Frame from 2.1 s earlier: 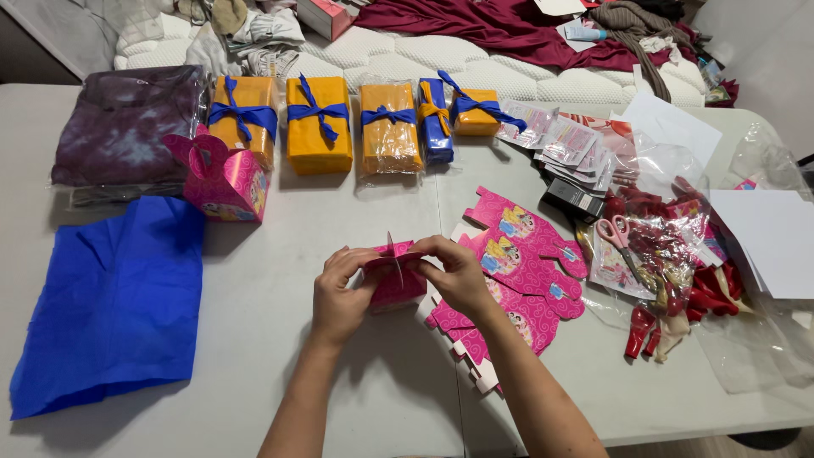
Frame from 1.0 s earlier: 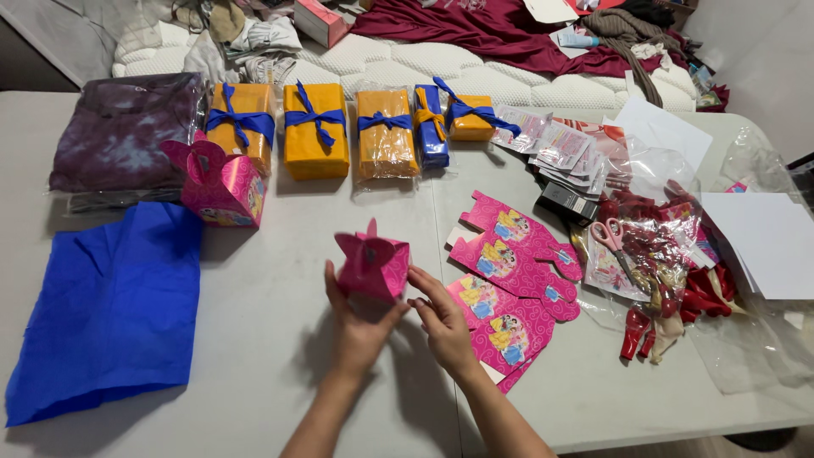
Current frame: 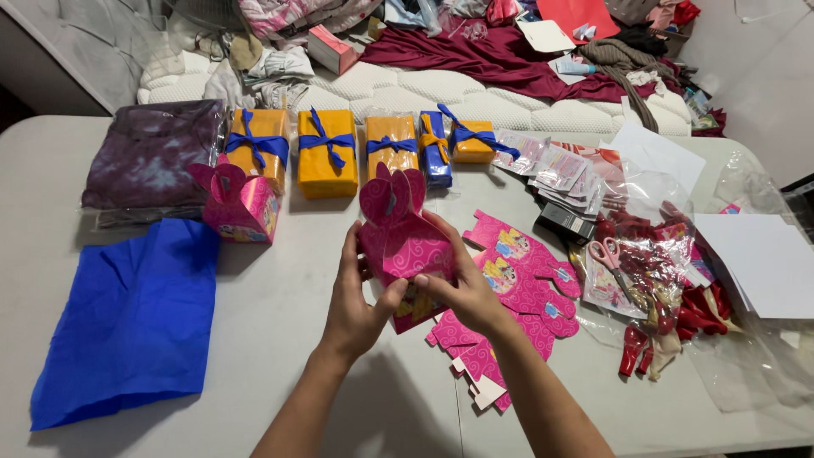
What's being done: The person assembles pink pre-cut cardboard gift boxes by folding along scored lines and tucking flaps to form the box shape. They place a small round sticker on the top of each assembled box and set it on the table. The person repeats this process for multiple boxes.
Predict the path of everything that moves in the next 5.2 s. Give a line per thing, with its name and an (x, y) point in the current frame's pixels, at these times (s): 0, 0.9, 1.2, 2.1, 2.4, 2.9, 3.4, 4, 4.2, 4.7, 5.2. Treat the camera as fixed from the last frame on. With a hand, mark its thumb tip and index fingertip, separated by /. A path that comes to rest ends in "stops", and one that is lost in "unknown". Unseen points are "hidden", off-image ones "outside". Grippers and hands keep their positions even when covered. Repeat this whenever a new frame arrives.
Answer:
pink princess gift box: (406, 252) (408, 251) (408, 252) (406, 255) (399, 260) (390, 262) (409, 260) (395, 263) (392, 263) (396, 250) (394, 255)
left hand: (403, 284)/(357, 221) (409, 277)/(362, 214) (408, 278)/(364, 214) (402, 280)/(363, 217) (395, 280)/(353, 229) (339, 279)/(330, 249) (349, 292)/(342, 268) (397, 306)/(372, 271) (385, 289)/(375, 269) (406, 286)/(369, 236) (369, 265)/(368, 245)
right hand: (416, 282)/(425, 214) (417, 272)/(429, 215) (419, 272)/(431, 217) (425, 270)/(430, 220) (422, 281)/(427, 226) (403, 296)/(435, 225) (403, 299)/(454, 250) (416, 297)/(427, 262) (416, 301)/(426, 264) (431, 272)/(434, 233) (414, 300)/(420, 238)

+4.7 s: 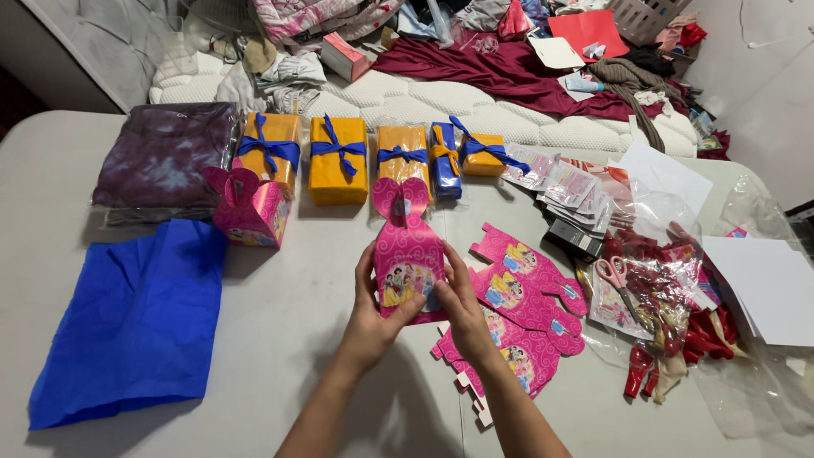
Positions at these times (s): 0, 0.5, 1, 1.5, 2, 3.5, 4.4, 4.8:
pink princess gift box: (407, 261) (404, 266) (406, 262) (397, 251) (377, 245) (333, 224) (318, 213) (317, 212)
left hand: (417, 298)/(380, 247) (378, 275)/(378, 254) (391, 277)/(371, 248) (382, 270)/(357, 243) (352, 261)/(344, 236) (269, 299)/(276, 284) (273, 302)/(281, 289) (278, 303)/(286, 291)
right hand: (441, 285)/(445, 245) (423, 313)/(430, 250) (435, 262)/(437, 250) (432, 269)/(424, 265) (441, 286)/(424, 279) (350, 265)/(360, 205) (336, 246)/(342, 191) (336, 249)/(342, 189)

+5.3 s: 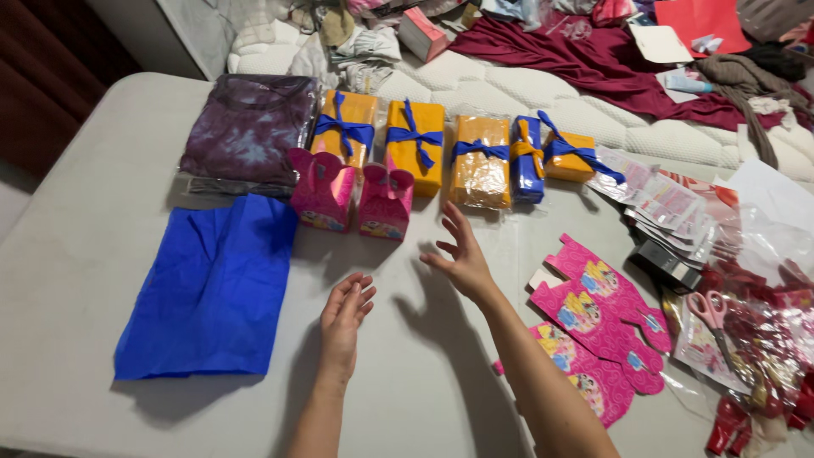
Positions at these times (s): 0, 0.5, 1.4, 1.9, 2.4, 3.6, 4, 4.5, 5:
pink princess cardboard box blank: (600, 303) (600, 303) (601, 294) (592, 275) (523, 269) (497, 307) (495, 292) (495, 266) (499, 275)
left hand: (354, 288)/(362, 276) (423, 284)/(430, 275) (502, 295)/(505, 289) (475, 299)/(480, 290) (485, 327)/(472, 279) (505, 371)/(433, 267) (486, 327)/(428, 280) (501, 277)/(417, 239) (512, 311)/(430, 252)
right hand: (423, 259)/(448, 203) (508, 287)/(533, 239) (584, 340)/(618, 301) (599, 310)/(615, 280) (555, 315)/(563, 278) (516, 392)/(519, 297) (507, 363)/(554, 282) (499, 312)/(557, 264) (490, 333)/(545, 278)

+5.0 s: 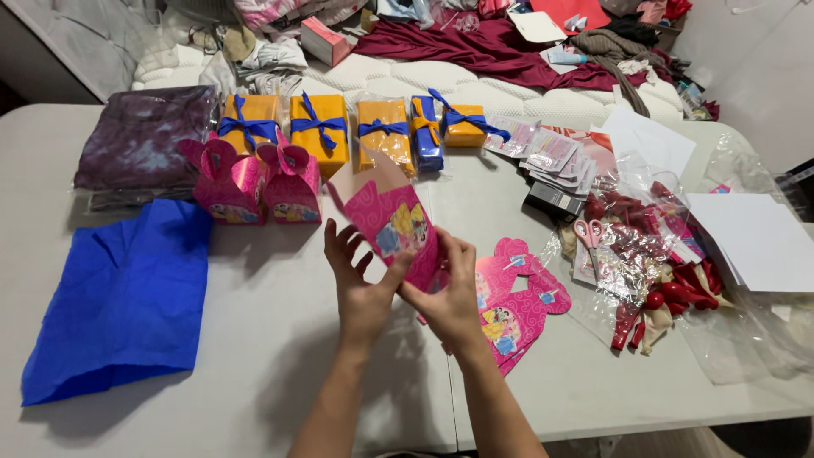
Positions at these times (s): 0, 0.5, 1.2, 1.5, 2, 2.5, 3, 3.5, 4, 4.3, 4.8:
pink princess cardboard box blank: (394, 229) (389, 236) (390, 252) (386, 250) (393, 256) (413, 269) (413, 251) (390, 249) (392, 261) (395, 262) (412, 260)
left hand: (408, 257)/(331, 219) (413, 262)/(340, 225) (395, 265)/(332, 229) (394, 265)/(326, 228) (395, 264)/(340, 232) (397, 273)/(384, 239) (410, 268)/(390, 234) (411, 273)/(384, 236) (394, 267)/(381, 244) (398, 272)/(390, 243) (405, 292)/(367, 226)
right hand: (394, 282)/(435, 226) (396, 280)/(441, 239) (439, 280)/(431, 257) (431, 289)/(427, 264) (435, 289)/(433, 257) (450, 279)/(447, 267) (431, 283)/(461, 237) (396, 300)/(427, 246) (431, 284)/(441, 248) (431, 284)/(449, 241) (443, 308)/(455, 238)

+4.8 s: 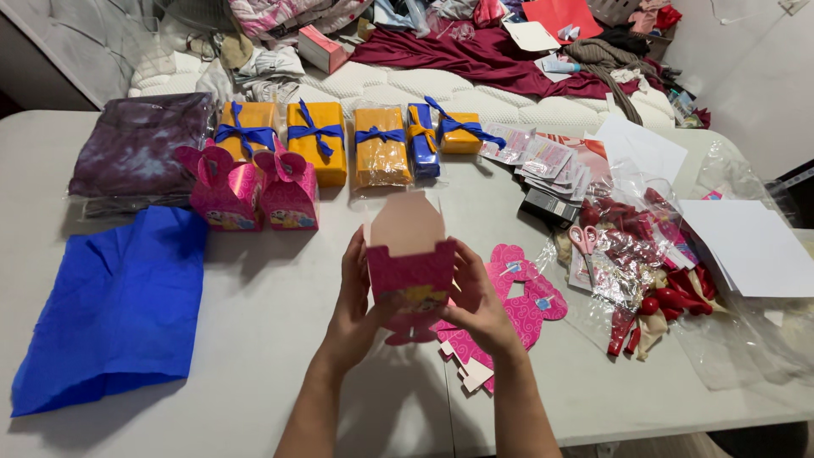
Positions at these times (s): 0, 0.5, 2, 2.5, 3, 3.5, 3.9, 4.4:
pink princess cardboard box blank: (408, 265) (418, 279) (431, 277) (428, 282) (431, 280) stops
left hand: (402, 296)/(363, 231) (418, 333)/(385, 261) (415, 342)/(403, 268) (401, 339)/(410, 284) (402, 336)/(409, 289) (416, 349)/(392, 261) (418, 342)/(408, 287) (418, 332)/(413, 288)
right hand: (439, 312)/(451, 242) (451, 320)/(458, 253) (450, 326)/(463, 224) stops

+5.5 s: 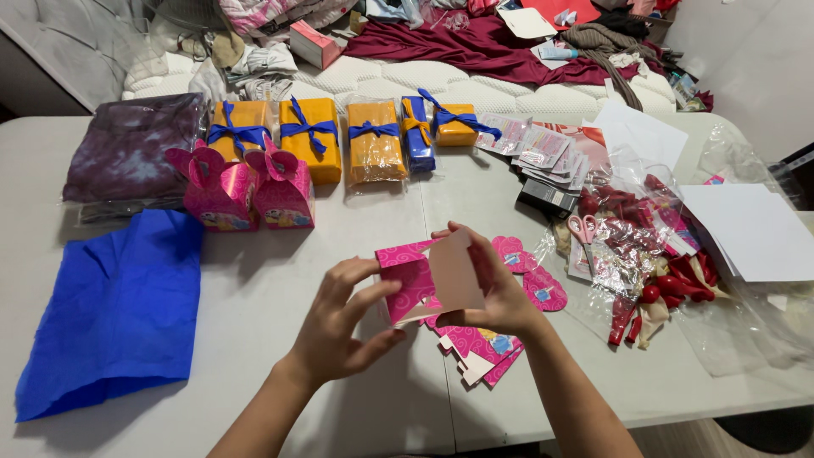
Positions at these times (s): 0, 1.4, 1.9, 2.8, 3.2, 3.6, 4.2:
pink princess cardboard box blank: (427, 279) (392, 257) (391, 260) (397, 263) stops
left hand: (403, 335)/(395, 284) (401, 305)/(360, 238) (405, 310)/(356, 252) (413, 308)/(365, 263) (414, 309)/(368, 265) (412, 310)/(370, 262) (411, 313)/(367, 276)
right hand: (442, 325)/(452, 226) (442, 294)/(454, 261) (408, 319)/(400, 283) (414, 319)/(404, 275) (429, 306)/(405, 276) (426, 302)/(406, 281) (425, 303)/(410, 284)

